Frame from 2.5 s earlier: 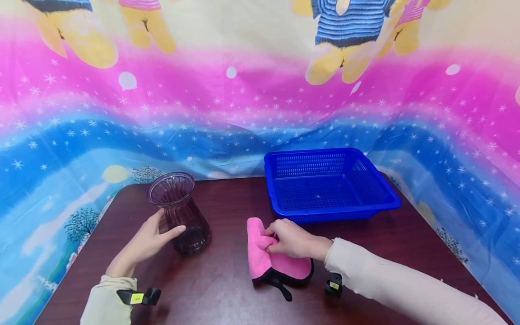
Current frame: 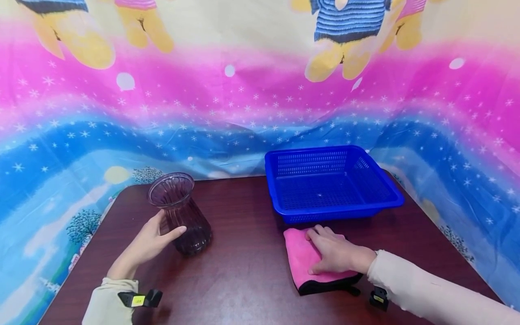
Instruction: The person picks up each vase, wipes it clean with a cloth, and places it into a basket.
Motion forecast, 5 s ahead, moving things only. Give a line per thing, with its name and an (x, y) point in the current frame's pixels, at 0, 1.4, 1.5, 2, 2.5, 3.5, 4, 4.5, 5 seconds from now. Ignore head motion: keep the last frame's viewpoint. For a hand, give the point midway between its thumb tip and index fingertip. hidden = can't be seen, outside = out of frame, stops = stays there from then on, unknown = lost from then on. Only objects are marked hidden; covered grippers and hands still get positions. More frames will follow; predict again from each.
purple glass vase: (183, 216) (183, 216) (183, 216) (183, 216) (182, 215) (183, 215) (180, 207) (185, 196) (197, 185)
left hand: (182, 217) (181, 217) (181, 216) (181, 216) (184, 213) (191, 213) (189, 206) (195, 192) (207, 180)
right hand: (311, 258) (320, 211) (322, 210) stops

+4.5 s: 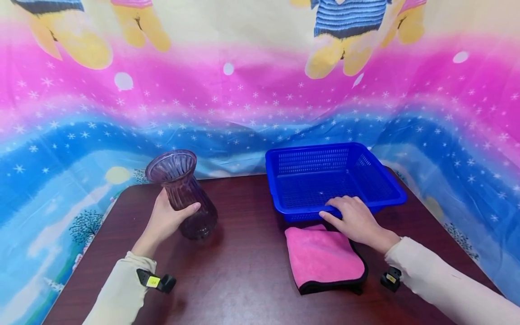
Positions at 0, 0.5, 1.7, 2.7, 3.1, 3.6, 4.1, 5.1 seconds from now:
purple glass vase: (184, 196) (197, 185) (242, 167) (287, 151) (303, 149) (314, 156) (323, 164) (326, 177)
left hand: (194, 192) (206, 179) (250, 165) (294, 152) (308, 150) (319, 158) (329, 167) (329, 183)

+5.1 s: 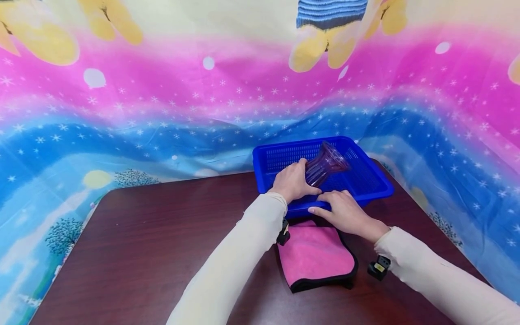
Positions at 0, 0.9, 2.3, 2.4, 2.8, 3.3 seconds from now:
purple glass vase: (314, 173) (314, 185) stops
left hand: (317, 179) (317, 188) stops

